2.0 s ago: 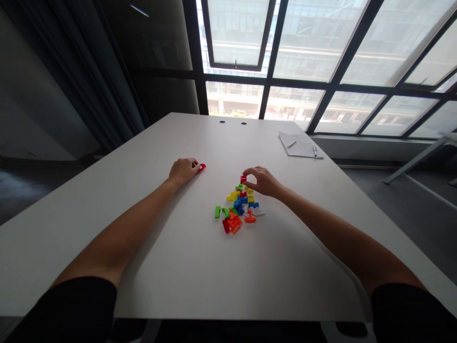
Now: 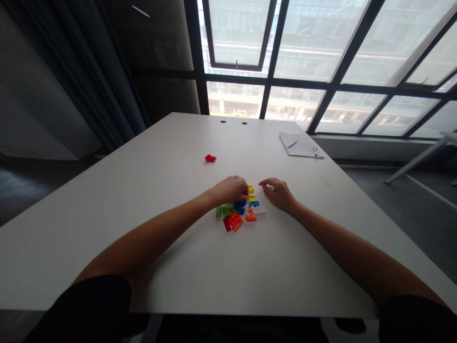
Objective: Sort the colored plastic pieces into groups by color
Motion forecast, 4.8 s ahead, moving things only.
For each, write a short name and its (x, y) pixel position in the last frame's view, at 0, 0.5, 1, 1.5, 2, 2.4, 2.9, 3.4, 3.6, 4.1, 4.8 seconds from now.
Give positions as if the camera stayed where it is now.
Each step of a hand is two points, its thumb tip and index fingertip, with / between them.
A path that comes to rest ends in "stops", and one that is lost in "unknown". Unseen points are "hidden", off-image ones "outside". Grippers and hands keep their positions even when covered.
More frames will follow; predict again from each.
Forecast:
red plastic piece: (245, 192) (241, 179) (208, 162) (208, 162) (208, 162) (208, 162) (208, 162) (208, 162) (208, 162) hidden hidden
red plastic piece: (227, 225) (227, 225) (227, 225) (227, 225) (227, 225) (227, 225) (228, 225) (215, 193) (206, 177) (214, 164) (212, 163)
left hand: (246, 197)/(247, 198) (244, 181)/(245, 182) (205, 166)/(210, 161) (205, 170)/(208, 169) (212, 182)/(215, 182) (220, 207)/(220, 205) (231, 237)/(224, 219) (216, 199)/(211, 192) (205, 181)/(203, 174) (215, 166)/(216, 165) (215, 179)/(219, 178)

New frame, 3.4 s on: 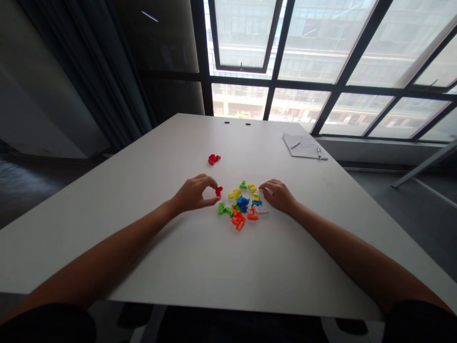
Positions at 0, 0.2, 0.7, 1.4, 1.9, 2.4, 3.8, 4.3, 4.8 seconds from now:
red plastic piece: (218, 191) (209, 176) (218, 163) (215, 162) (215, 162) hidden hidden hidden hidden
yellow plastic pieces: (254, 191) (254, 191) (254, 191) (254, 191) (254, 191) (254, 192) (256, 191) (258, 187) (250, 167)
left hand: (219, 197)/(214, 191) (209, 180)/(207, 173) (218, 166)/(220, 164) (218, 179)/(222, 177) (224, 192)/(230, 192) (232, 197)/(242, 192) (224, 191)/(230, 192) stops
right hand: (263, 189)/(258, 191) (263, 190)/(258, 191) (263, 189)/(258, 191) (265, 189)/(259, 190) (266, 190)/(259, 192) (256, 194)/(249, 192) (258, 192)/(254, 192) (259, 191)/(256, 188) (249, 168)/(247, 163)

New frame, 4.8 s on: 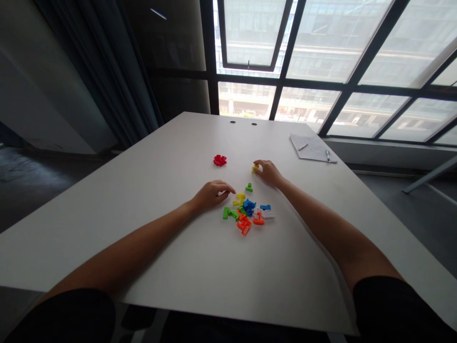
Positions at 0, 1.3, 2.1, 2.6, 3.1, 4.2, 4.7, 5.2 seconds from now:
yellow plastic pieces: (256, 169) (250, 161) stops
yellow plastic pieces: (239, 199) (239, 199) (239, 199) (246, 187) (247, 182) (250, 166) stops
right hand: (255, 169)/(253, 164) (259, 192)/(255, 193) (239, 196)/(236, 194) (243, 189)/(240, 188) (249, 185)/(246, 183) (260, 203)/(253, 202) (253, 209)/(242, 208) (252, 213)/(246, 213)

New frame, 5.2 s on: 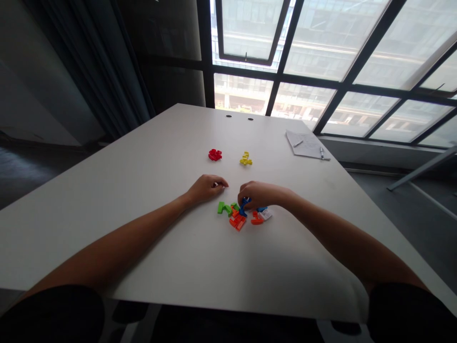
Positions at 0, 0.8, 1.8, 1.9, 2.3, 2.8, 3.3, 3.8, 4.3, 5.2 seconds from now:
blue plastic pieces: (245, 203) (267, 161) stops
blue plastic piece: (261, 209) (261, 209) (261, 208) (264, 205) (279, 183) (270, 160) hidden hidden hidden hidden
left hand: (222, 187)/(227, 188) (222, 186)/(227, 188) (222, 187)/(227, 188) (222, 187)/(227, 189) (222, 187)/(227, 188) (223, 187)/(227, 188) (222, 188)/(227, 190) (222, 190)/(228, 192) (225, 192)/(231, 194) (230, 217)/(241, 204)
right hand: (246, 208)/(240, 208) (270, 161)/(266, 160) (268, 208)/(259, 210) (272, 206)/(262, 206) (280, 185)/(278, 184) (266, 162)/(268, 153) (263, 157)/(267, 147) (263, 193)/(259, 186) (260, 195)/(256, 190) (263, 192)/(258, 186)

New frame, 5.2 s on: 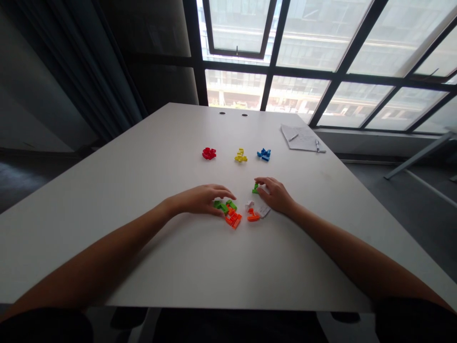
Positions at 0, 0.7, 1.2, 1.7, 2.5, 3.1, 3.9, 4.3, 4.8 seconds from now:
green plastic piece: (256, 189) (253, 185) (233, 186) hidden hidden hidden hidden hidden hidden
green plastic pieces: (224, 205) (220, 191) (224, 186) (222, 185) (207, 170) (203, 171) stops
white plastic pieces: (261, 209) (261, 209) (261, 209) (261, 209) (258, 208) (265, 202) (272, 184) (275, 172) (276, 173)
left hand: (225, 216)/(237, 201) (222, 198)/(227, 190) (226, 194)/(232, 177) (228, 188)/(230, 186) (213, 171)/(214, 166) (227, 201)/(232, 200) (227, 197)/(232, 197) (226, 195)/(231, 195) (225, 192)/(228, 192)
right hand: (258, 188)/(253, 182) (259, 188)/(254, 187) (239, 189)/(230, 189) (256, 188)/(249, 189) (262, 204)/(250, 199) (270, 203)/(259, 192) (269, 185)/(263, 181) (272, 173)/(270, 168) (238, 224)/(228, 210)

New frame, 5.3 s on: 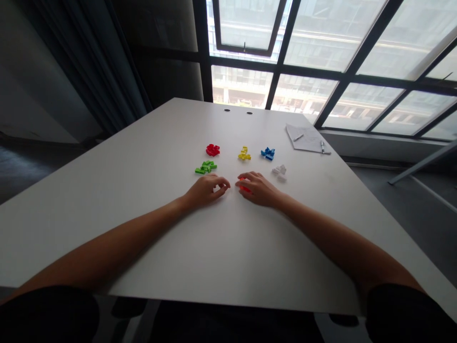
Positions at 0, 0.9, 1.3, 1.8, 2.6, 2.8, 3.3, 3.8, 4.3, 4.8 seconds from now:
orange plastic pieces: (244, 186) (249, 175) stops
left hand: (225, 189)/(229, 190) (227, 195)/(231, 197) (228, 194)/(231, 197) (228, 194)/(231, 197) (242, 221)/(236, 221) (238, 209)/(234, 211) (240, 225)/(244, 186) (238, 225)/(243, 191) unknown
right hand: (241, 190)/(235, 187) (262, 205)/(256, 200) (254, 200)/(253, 182) (250, 203)/(252, 181) (253, 229)/(248, 231) (255, 226)/(256, 231) (247, 227)/(250, 186) (246, 228)/(248, 192) stops

